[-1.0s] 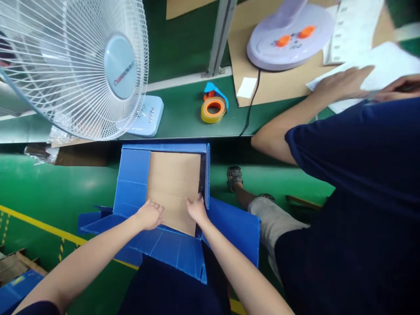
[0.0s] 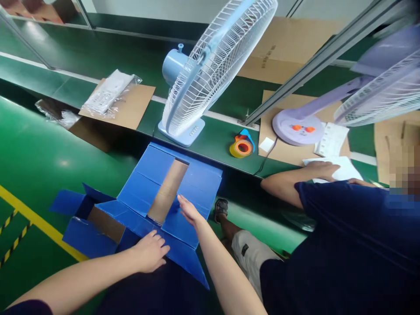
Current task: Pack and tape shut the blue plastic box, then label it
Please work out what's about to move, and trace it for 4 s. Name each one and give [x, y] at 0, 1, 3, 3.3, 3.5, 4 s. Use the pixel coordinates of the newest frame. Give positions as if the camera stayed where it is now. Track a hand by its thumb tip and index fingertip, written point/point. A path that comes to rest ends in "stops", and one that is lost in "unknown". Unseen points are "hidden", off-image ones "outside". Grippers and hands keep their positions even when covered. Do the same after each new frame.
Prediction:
blue plastic box: [167, 201] [162, 195] [180, 187] [169, 192] [174, 197] [173, 205]
left hand: [167, 264]/[169, 250] [173, 206]/[174, 192] unknown
right hand: [178, 195]/[179, 196] [209, 235]/[212, 234] [206, 195]/[212, 197] [210, 199]/[218, 203] [212, 198]/[219, 202] [208, 198]/[216, 203]

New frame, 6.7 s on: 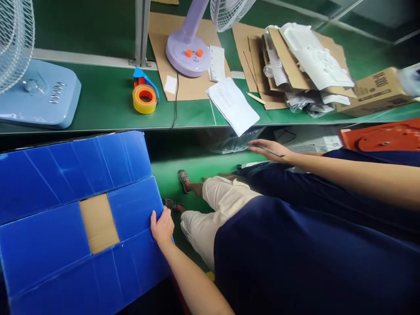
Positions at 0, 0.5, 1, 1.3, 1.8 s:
blue plastic box: [82, 227] [106, 253] [114, 250] [111, 250] [118, 235]
right hand: [156, 212]/[163, 207] [156, 215]/[164, 211] [157, 217]/[162, 209] [169, 208]/[163, 209] [164, 204]/[164, 205]

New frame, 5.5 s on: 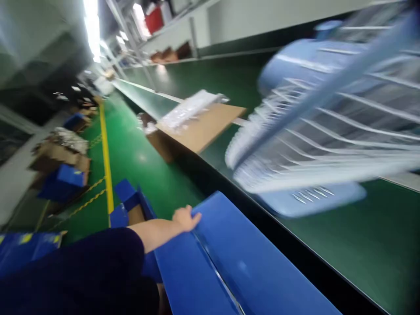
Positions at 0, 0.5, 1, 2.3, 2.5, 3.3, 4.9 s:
blue plastic box: [226, 267] [197, 222] [234, 296] [236, 306] [231, 298] hidden [239, 300]
blue and orange tape dispenser: outside outside outside [277, 288] [248, 280] [205, 261] [194, 244]
left hand: [201, 214]/[191, 214] [199, 214]/[191, 211] [194, 208]/[188, 210] stops

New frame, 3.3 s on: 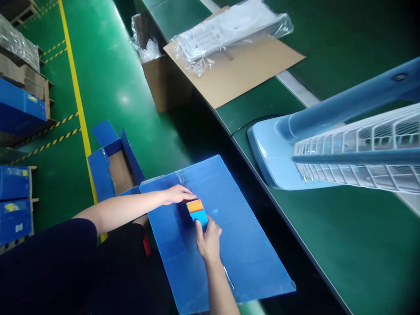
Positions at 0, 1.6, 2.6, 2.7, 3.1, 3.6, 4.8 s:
blue plastic box: hidden [215, 236] [208, 225] [209, 225] [206, 224] [209, 230] [214, 233]
blue and orange tape dispenser: [198, 214] [189, 200] outside outside outside outside outside
right hand: [196, 221]/[201, 216] [189, 202]/[189, 210] unknown

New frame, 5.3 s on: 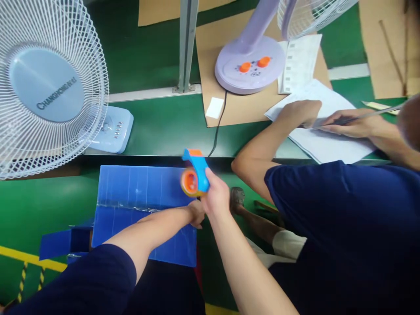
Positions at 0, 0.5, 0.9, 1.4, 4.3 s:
blue plastic box: [146, 207] [145, 207] [144, 206] [145, 207] [119, 217]
blue and orange tape dispenser: [195, 174] [170, 133] stops
right hand: [207, 166]/[203, 177] [208, 211]/[205, 209] [197, 218]/[197, 214] [194, 215]/[198, 210] unknown

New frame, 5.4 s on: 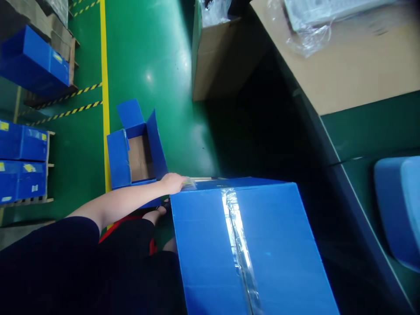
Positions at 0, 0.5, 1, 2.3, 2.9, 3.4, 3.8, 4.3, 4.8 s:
blue plastic box: [246, 249] [252, 260] [227, 250] [243, 246] stops
small white label card: hidden [193, 204] [187, 252] [171, 254] [217, 283] [170, 254] [169, 170] [178, 174] [178, 171]
small white label card: outside outside outside outside [231, 288] [183, 241] [191, 203] [184, 192] [183, 187]
left hand: [184, 185]/[187, 182] [190, 203]/[186, 205] [188, 250]/[192, 238] [170, 260]/[169, 258] [225, 293]/[215, 294] [178, 248]/[170, 250] [172, 182]/[170, 182] [177, 180]/[178, 183] [177, 178]/[177, 182]

